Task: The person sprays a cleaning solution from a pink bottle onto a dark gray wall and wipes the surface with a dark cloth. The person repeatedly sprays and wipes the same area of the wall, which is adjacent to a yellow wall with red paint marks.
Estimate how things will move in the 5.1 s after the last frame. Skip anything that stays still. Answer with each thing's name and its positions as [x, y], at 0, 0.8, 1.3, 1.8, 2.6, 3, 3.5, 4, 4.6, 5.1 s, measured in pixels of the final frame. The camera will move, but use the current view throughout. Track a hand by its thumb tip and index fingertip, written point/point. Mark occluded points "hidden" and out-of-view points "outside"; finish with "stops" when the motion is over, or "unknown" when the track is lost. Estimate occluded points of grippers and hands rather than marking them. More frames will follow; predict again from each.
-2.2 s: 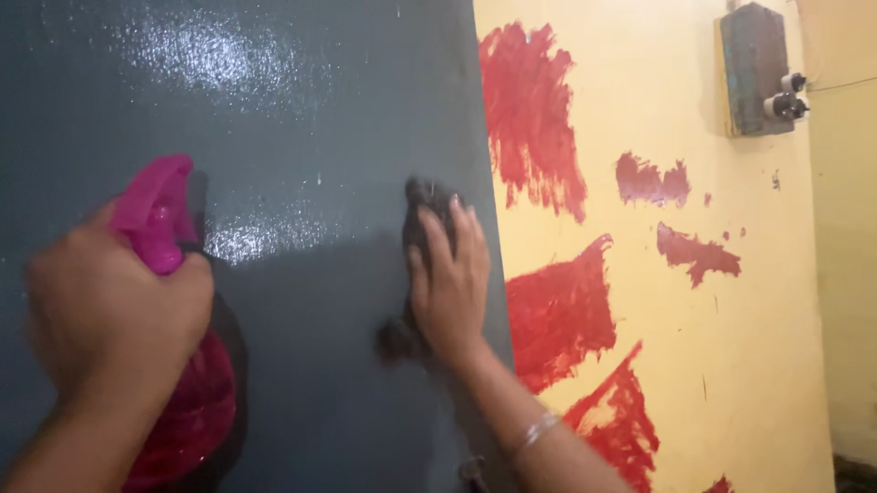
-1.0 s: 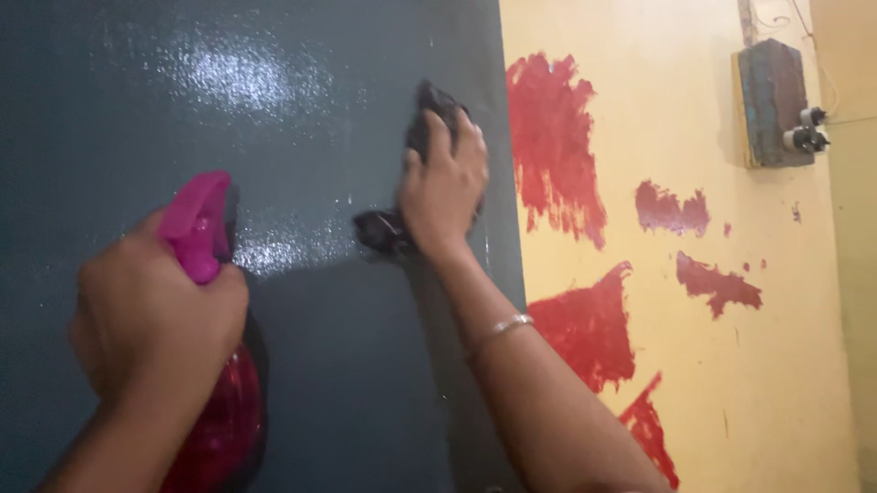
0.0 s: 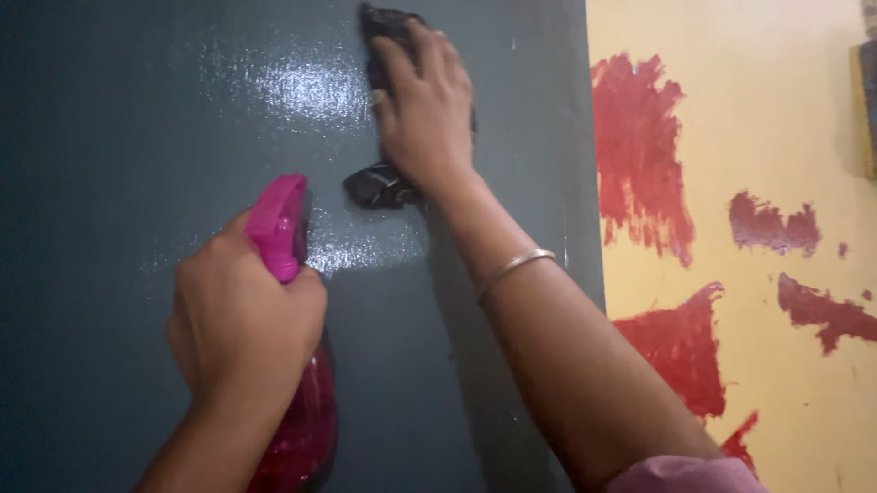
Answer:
pink spray bottle: [290, 342] [190, 331] [184, 325] [178, 323] [118, 382] [91, 462] [163, 486] [188, 462] [175, 477] outside
dark cloth: [400, 104] [435, 69] [266, 147] [406, 50] [193, 182] [235, 372] [385, 476] [355, 406] [398, 310] [279, 333]
left hand: [297, 278]/[276, 242] [207, 262]/[190, 218] [188, 260]/[165, 198] [182, 261]/[156, 216] [140, 298]/[87, 239] [127, 349]/[93, 284] [190, 386]/[171, 333] [212, 379]/[183, 337] [195, 393]/[172, 314] [171, 449]/[154, 425]
right hand: [379, 95]/[385, 35] [421, 54]/[437, 1] [248, 166]/[209, 113] [391, 35]/outside [174, 216]/[114, 178] [192, 425]/[150, 402] outside [353, 453]/[301, 428] [404, 338]/[354, 313] [257, 366]/[209, 334]

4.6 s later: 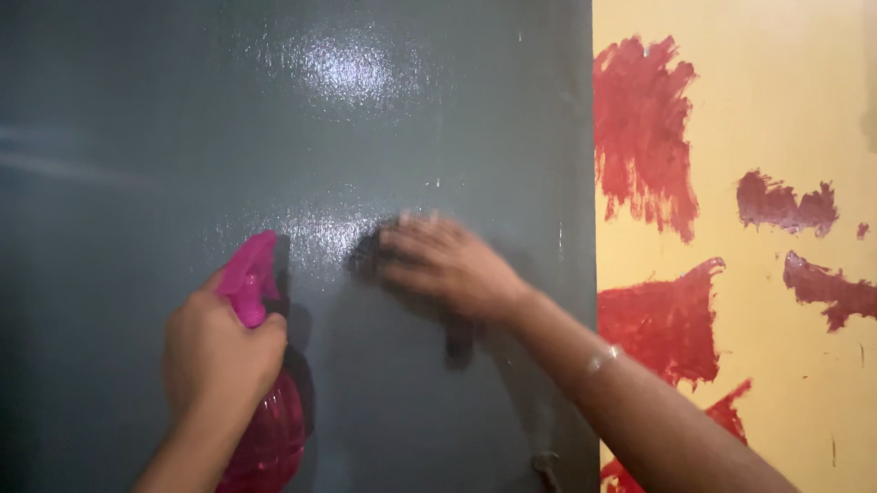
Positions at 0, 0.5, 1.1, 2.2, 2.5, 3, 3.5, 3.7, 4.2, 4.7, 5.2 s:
pink spray bottle: [259, 375] [231, 411] outside outside outside outside outside outside [262, 405] [279, 293] [271, 294]
dark cloth: [419, 268] [327, 281] [393, 279] outside [329, 430] outside [420, 312] [402, 264] [404, 405] [425, 152] [402, 214]
left hand: [271, 319]/[252, 263] [258, 353]/[245, 337] [244, 476]/[240, 428] [202, 484]/[192, 434] outside/[202, 426] [220, 478]/[206, 430] [242, 462]/[231, 400] [250, 448]/[239, 394] [283, 346]/[257, 310] [289, 248]/[277, 210] [283, 246]/[262, 207]
right hand: [424, 291]/[384, 269] [311, 306]/[277, 279] [377, 290]/[361, 261] outside [333, 450]/[285, 455] outside [444, 354]/[383, 316] [395, 300]/[366, 258] [411, 435]/[371, 430] [402, 136]/[393, 93] [401, 230]/[372, 199]

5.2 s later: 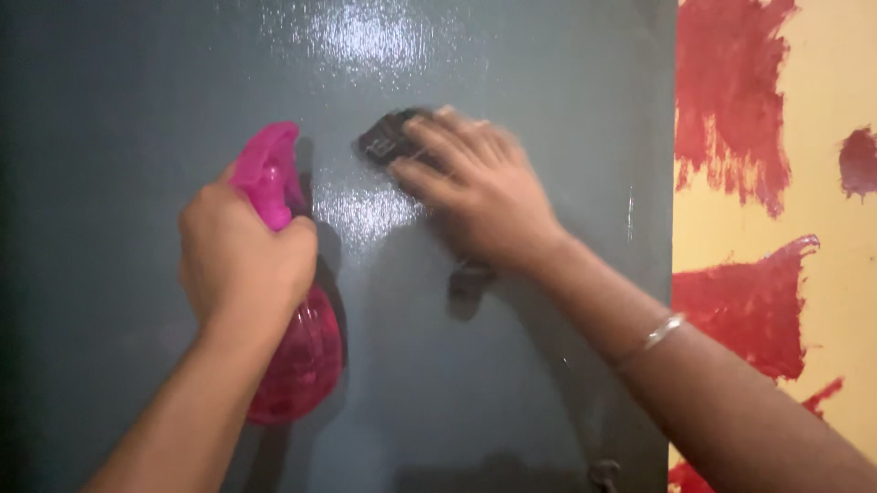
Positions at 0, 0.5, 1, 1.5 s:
pink spray bottle: [285, 279] [301, 287] [292, 252] [296, 250]
dark cloth: [436, 185] [410, 47] [466, 146] [371, 68]
left hand: [297, 223]/[272, 176] [313, 231]/[286, 167] [298, 192]/[275, 122] [312, 193]/[294, 132]
right hand: [434, 204]/[400, 166] [388, 35]/outside [460, 161]/[435, 121] [350, 75]/[329, 7]

